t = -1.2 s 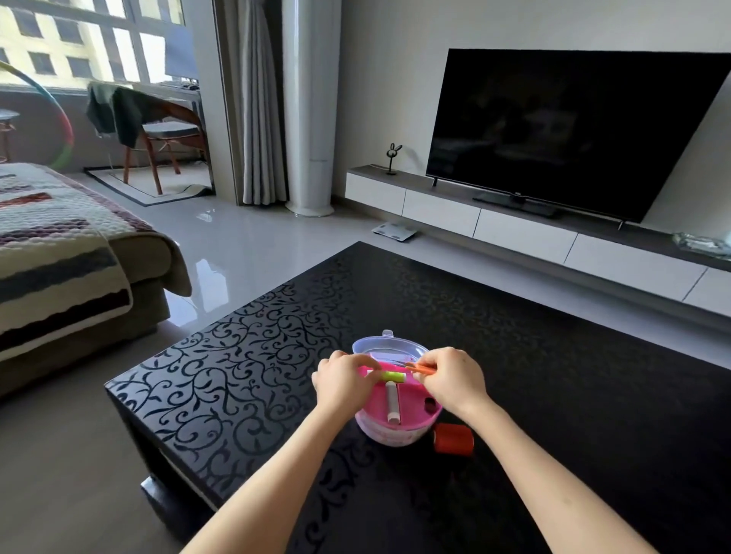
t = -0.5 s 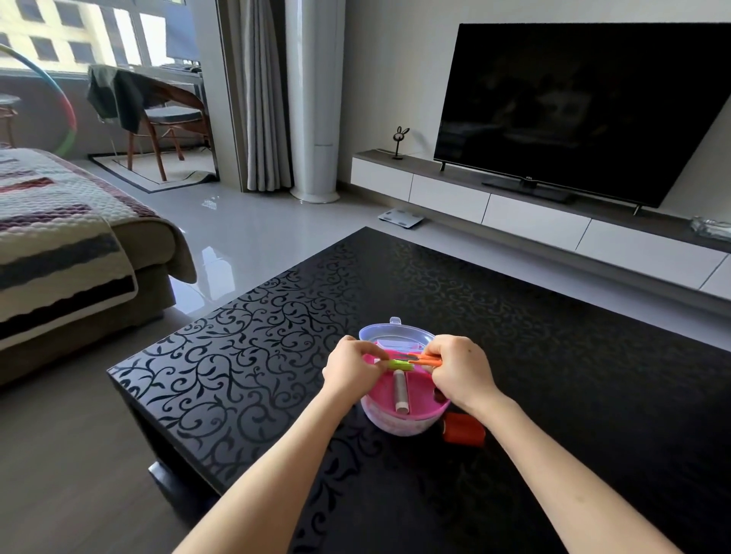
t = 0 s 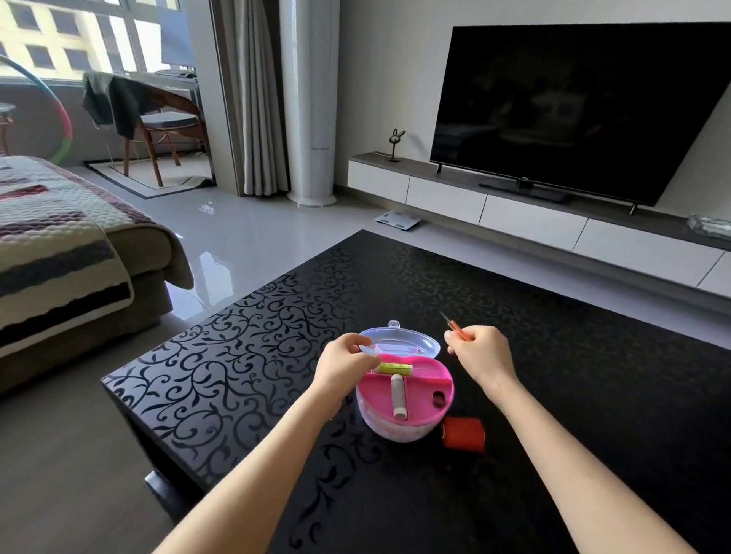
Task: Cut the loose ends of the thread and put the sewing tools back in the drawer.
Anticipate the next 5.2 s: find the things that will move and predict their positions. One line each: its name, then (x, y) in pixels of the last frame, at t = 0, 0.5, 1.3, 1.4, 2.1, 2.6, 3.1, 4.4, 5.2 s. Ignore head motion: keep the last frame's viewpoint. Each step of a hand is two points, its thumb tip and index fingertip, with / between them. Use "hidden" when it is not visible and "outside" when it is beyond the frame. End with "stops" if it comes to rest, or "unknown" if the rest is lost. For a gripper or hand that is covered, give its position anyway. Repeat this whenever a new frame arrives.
pink plastic sewing box with clear lid: (403, 397) (403, 397) (416, 401) (417, 402) (403, 403) (244, 536) outside outside outside
orange thread snips: (457, 328) (457, 323) (484, 421) (485, 434) (486, 402) outside outside outside outside
red thread spool: (463, 434) (463, 434) (464, 439) (466, 439) (464, 402) outside outside outside outside
left hand: (382, 357)/(375, 341) (353, 318)/(337, 319) (410, 440)/(413, 371) (411, 432)/(411, 372) (402, 398)/(385, 398) (230, 536)/(204, 490) outside outside outside
right hand: (449, 331)/(451, 353) (437, 347)/(432, 325) (466, 444)/(465, 408) (463, 456)/(465, 414) (453, 395)/(454, 408) outside outside outside outside

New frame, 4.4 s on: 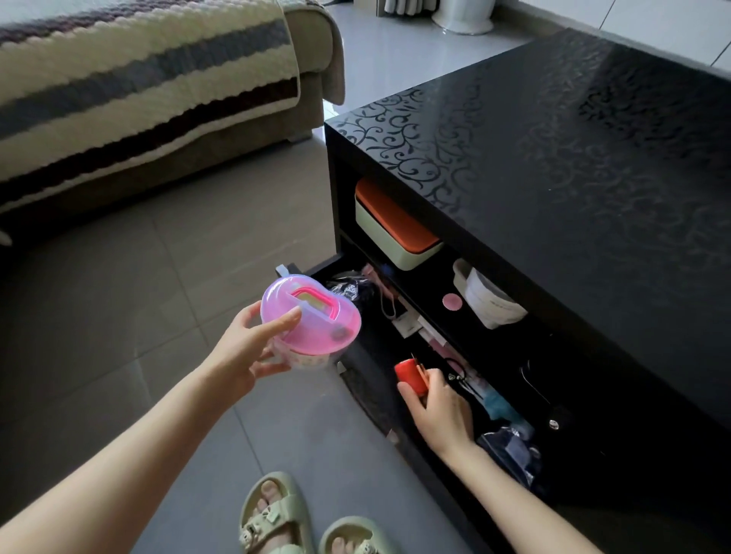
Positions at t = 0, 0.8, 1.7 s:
pink plastic sewing box with clear lid: (311, 321) (402, 366) (388, 379)
orange thread snips: (421, 372) (452, 394) (427, 422)
red thread spool: (410, 377) (414, 454) (414, 454)
black coffee table drawer: (400, 383) (384, 398) (384, 398)
left hand: (302, 311)/(290, 300) (401, 358)/(377, 348) (342, 350)/(347, 352)
right hand: (400, 382)/(420, 384) (446, 386)/(445, 403) (439, 421)/(442, 417)

